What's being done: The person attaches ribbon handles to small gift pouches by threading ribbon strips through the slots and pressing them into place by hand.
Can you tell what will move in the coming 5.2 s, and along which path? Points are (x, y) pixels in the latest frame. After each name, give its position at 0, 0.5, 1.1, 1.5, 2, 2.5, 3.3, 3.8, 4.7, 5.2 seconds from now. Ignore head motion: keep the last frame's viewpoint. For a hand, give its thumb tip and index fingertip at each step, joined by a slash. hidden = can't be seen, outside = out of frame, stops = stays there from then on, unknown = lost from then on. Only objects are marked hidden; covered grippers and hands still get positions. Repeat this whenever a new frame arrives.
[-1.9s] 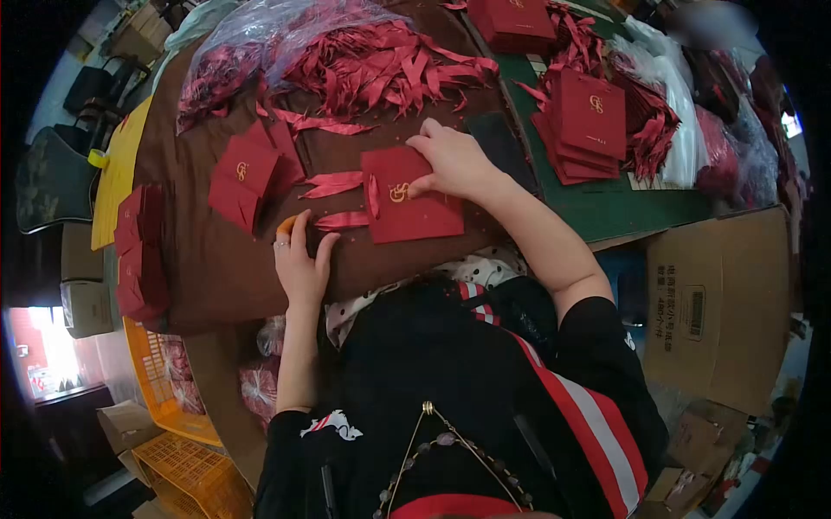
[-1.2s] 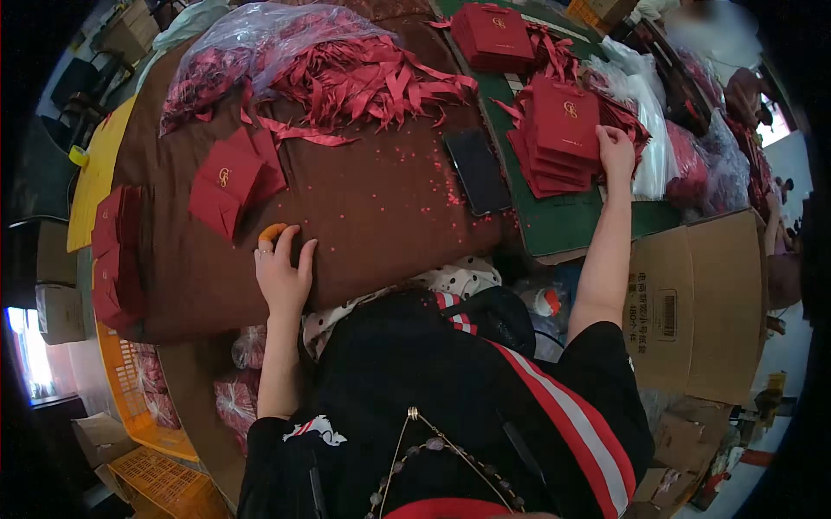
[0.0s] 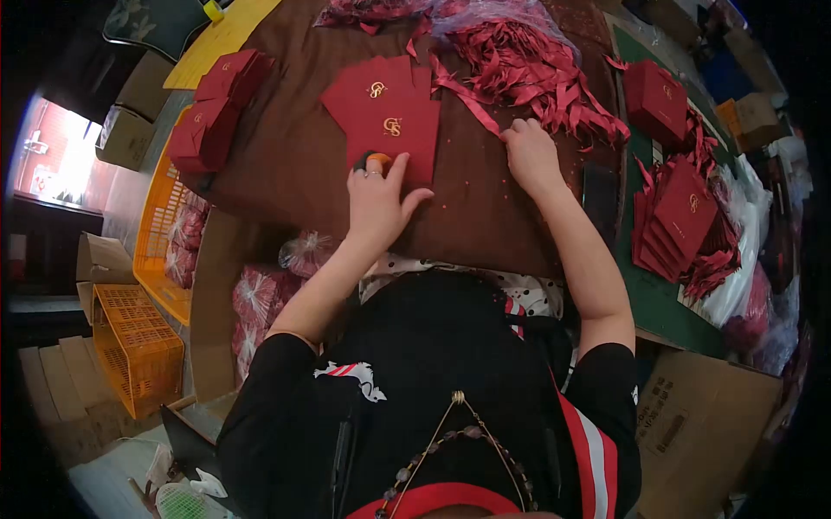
red gift pouch with gold logo: (392, 140) (464, 184) (473, 195) (461, 195) (470, 217) (479, 226) (494, 232) (500, 227) (487, 205) (484, 202)
red satin ribbon strip: (465, 95) (495, 129) (496, 137) (504, 151) (511, 160) (520, 169) (534, 171) (495, 199) (487, 179) (484, 173)
left hand: (427, 191)/(402, 152) (458, 205)/(462, 177) (470, 183)/(466, 148) (448, 187)/(422, 158) (460, 196)/(441, 181) (467, 205)/(458, 184) (461, 205)/(471, 189) (432, 168)/(429, 166) (457, 228)/(445, 190) (455, 226)/(433, 187)
right hand: (509, 146)/(506, 140) (529, 206)/(517, 194) (541, 212)/(529, 196) (524, 226)/(524, 215) (481, 191)/(484, 181) (478, 197)/(487, 196) (488, 198)/(491, 194) (485, 211)/(499, 179) (568, 172)/(583, 190) (552, 158)/(556, 155)

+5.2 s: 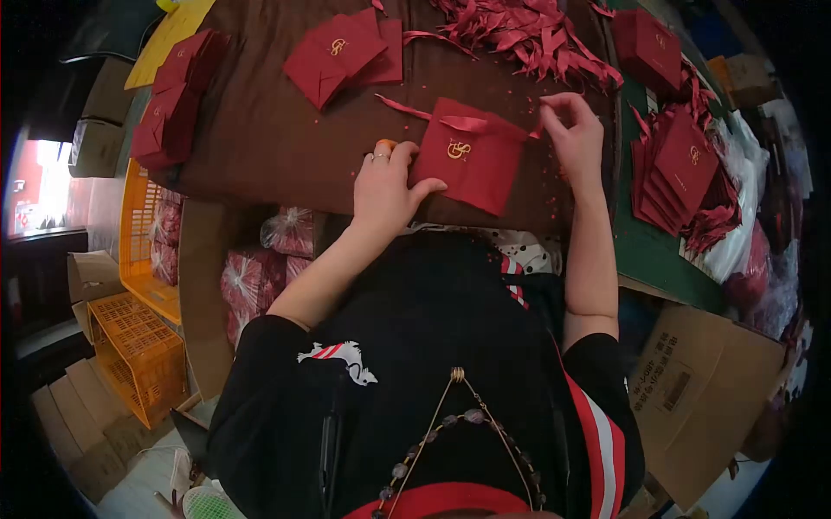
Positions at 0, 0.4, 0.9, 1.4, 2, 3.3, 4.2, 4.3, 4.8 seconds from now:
red gift pouch with gold logo: (470, 156) (471, 156) (472, 154) (473, 155) (488, 158) (496, 160) (496, 175) stops
red satin ribbon strip: (467, 125) (460, 122) (465, 119) (467, 119) (486, 123) (465, 143) (422, 114) (417, 111) (409, 109)
left hand: (441, 184)/(412, 144) (440, 185)/(409, 162) (435, 181)/(414, 165) (436, 179)/(418, 161) (425, 160)/(437, 143) (416, 121)/(423, 91) (462, 159)/(472, 130) (467, 192)/(476, 161) (467, 195)/(466, 148)
right hand: (543, 105)/(547, 101) (461, 157)/(461, 147) (446, 162)/(448, 154) (449, 166)/(451, 157) (455, 165)/(456, 155) (468, 178)/(469, 166) (510, 109)/(511, 102) (523, 86)/(523, 73) (521, 83)/(520, 73)

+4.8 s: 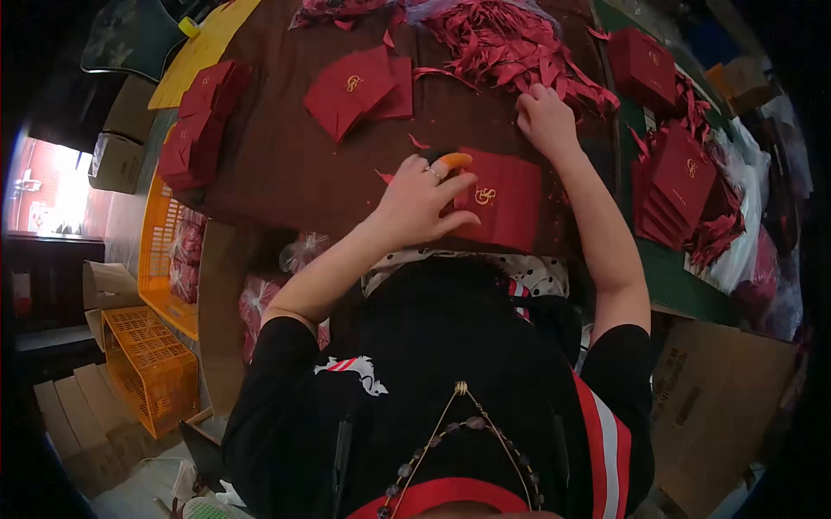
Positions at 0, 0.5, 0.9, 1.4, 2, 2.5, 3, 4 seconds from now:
red gift pouch with gold logo: (493, 200) (491, 200) (486, 159) (491, 173) (488, 177) (498, 182) stops
red satin ribbon strip: (418, 143) (456, 200) (404, 115) (400, 123) (416, 129) (415, 154) (417, 157) (437, 168)
red satin ribbon strip: hidden (564, 87) (595, 145) (537, 232) (505, 156) hidden hidden (487, 145)
left hand: (472, 221)/(470, 177) (460, 177)/(460, 143) (433, 172)/(446, 169) (463, 157)/(439, 132) (474, 171)/(460, 134) (476, 186)/(467, 144) (480, 190)/(476, 149) (417, 123)/(412, 119)
right hand: (522, 114)/(521, 105) (570, 72)/(568, 67) (678, 99)/(679, 82) (495, 144)/(491, 128) (491, 153)/(492, 143) (485, 162)/(490, 155) (482, 161)/(488, 154) (502, 160)/(519, 143)

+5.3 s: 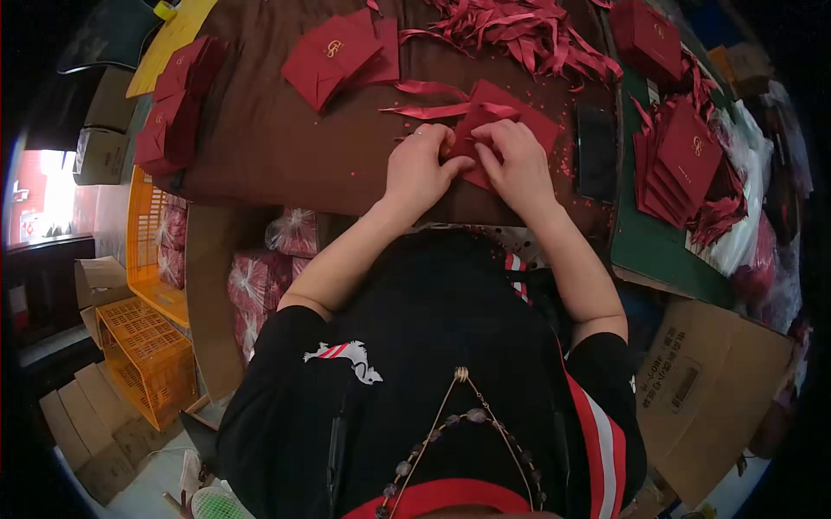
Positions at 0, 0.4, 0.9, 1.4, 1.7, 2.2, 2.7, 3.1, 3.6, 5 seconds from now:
red gift pouch with gold logo: (504, 138) (504, 142) (503, 134) (507, 139) (507, 142) (509, 136) (507, 150) (696, 117) (683, 147) (687, 150)
red gift pouch with gold logo: (332, 53) (332, 53) (332, 53) (332, 53) (332, 53) (332, 53) (332, 53) (332, 53) (332, 53) (448, 145)
red satin ribbon strip: (428, 90) (433, 92) (425, 94) (425, 101) (427, 99) (438, 91) (447, 90) hidden hidden hidden
red satin ribbon strip: (486, 110) (489, 114) (482, 112) (485, 110) (484, 111) (473, 124) (473, 122) hidden hidden hidden
left hand: (467, 163)/(447, 145) (463, 164)/(453, 146) (463, 174)/(461, 148) (454, 159)/(461, 148) (459, 157)/(461, 145) (376, 142)/(374, 137) (388, 150)/(379, 119) (385, 149)/(382, 126) (388, 149)/(386, 128) (450, 127)/(456, 90)
right hand: (479, 146)/(480, 137) (477, 161)/(480, 155) (473, 162)/(479, 157) (481, 155)/(491, 149) (473, 161)/(481, 153) (483, 174)/(501, 145) (507, 136)/(527, 105) (735, 131)/(726, 127) (713, 157)/(722, 165) (491, 66)/(490, 61)

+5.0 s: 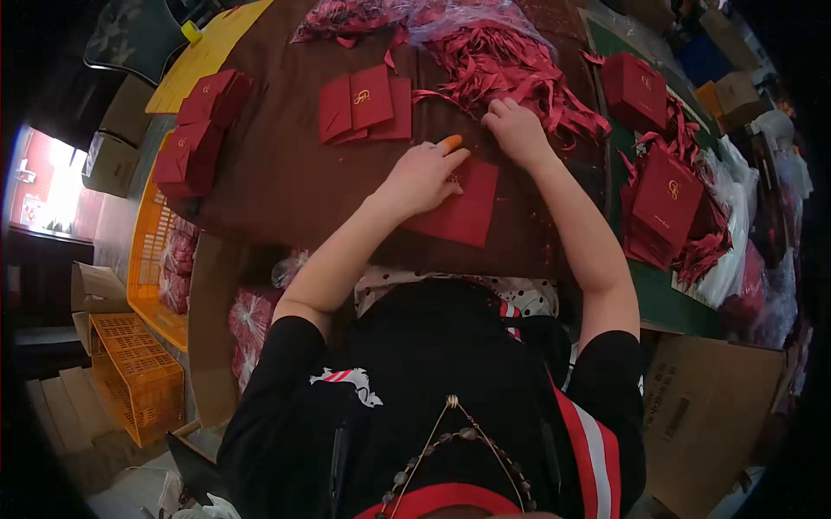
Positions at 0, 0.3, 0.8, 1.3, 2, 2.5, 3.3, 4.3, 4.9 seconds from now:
red gift pouch with gold logo: (452, 201) (459, 213) (460, 214) (469, 215) (479, 224) (482, 235) (497, 226) (494, 219) (494, 210)
red satin ribbon strip: hidden hidden (538, 157) (536, 158) (538, 167) (543, 175) (484, 182) stops
left hand: (455, 185)/(461, 151) (456, 198)/(442, 162) (451, 190)/(440, 170) (457, 195)/(448, 173) (463, 208)/(459, 186) (458, 199)/(465, 187) (471, 244)/(452, 207) (457, 235)/(445, 218) (456, 238)/(453, 217)
right hand: (492, 127)/(492, 123) (498, 150)/(495, 144) (475, 186)/(478, 181) (470, 193)/(475, 187) (469, 194)/(476, 190) (473, 199)/(476, 197) (517, 164)/(519, 159) (474, 230)/(479, 225) (469, 229)/(475, 224)

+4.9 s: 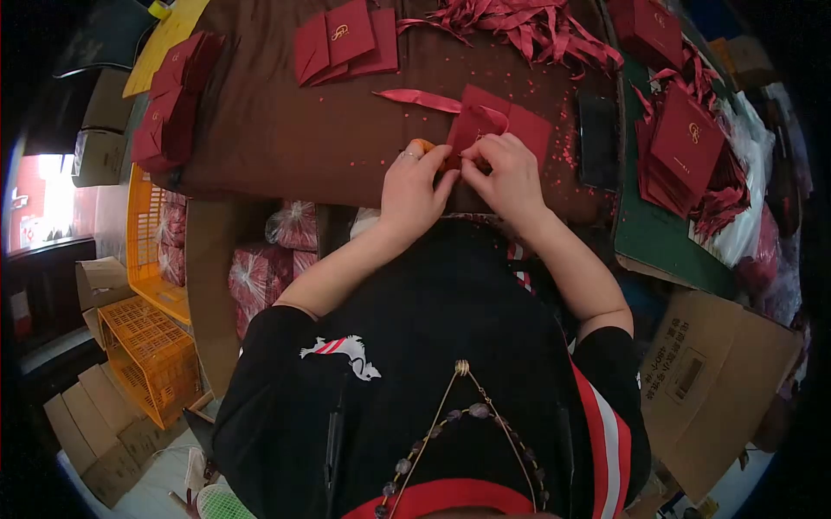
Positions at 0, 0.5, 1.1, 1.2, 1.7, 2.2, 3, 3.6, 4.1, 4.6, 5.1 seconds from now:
red gift pouch with gold logo: (496, 140) (496, 139) (505, 153) (503, 154) (498, 142) (498, 142) (501, 149) (500, 150) (489, 190) (458, 152) (467, 146)
red satin ribbon strip: (478, 112) (476, 114) (494, 121) (493, 122) (480, 116) (479, 112) (476, 114) (468, 124) (442, 181) (398, 151) (360, 127)
red satin ribbon strip: (435, 25) (435, 25) (435, 25) (435, 25) (435, 25) (435, 25) (435, 25) (435, 25) (435, 25) (509, 55) (547, 187)
left hand: (453, 173)/(448, 149) (451, 175)/(447, 151) (454, 173)/(450, 153) (453, 173)/(449, 152) (447, 173)/(445, 149) (445, 166)/(443, 145) (444, 153)/(448, 142) (438, 202)/(457, 143) (429, 228)/(447, 217) (420, 106)/(414, 87) (448, 144)/(417, 110)
right hand: (468, 163)/(474, 157) (464, 166)/(470, 160) (472, 161)/(478, 157) (470, 165)/(474, 160) (460, 163)/(464, 159) (459, 157)/(465, 150) (462, 160)/(483, 146) (487, 120)/(488, 118) (460, 41)/(472, 39) (590, 50)/(592, 40) (522, 94)/(506, 79)

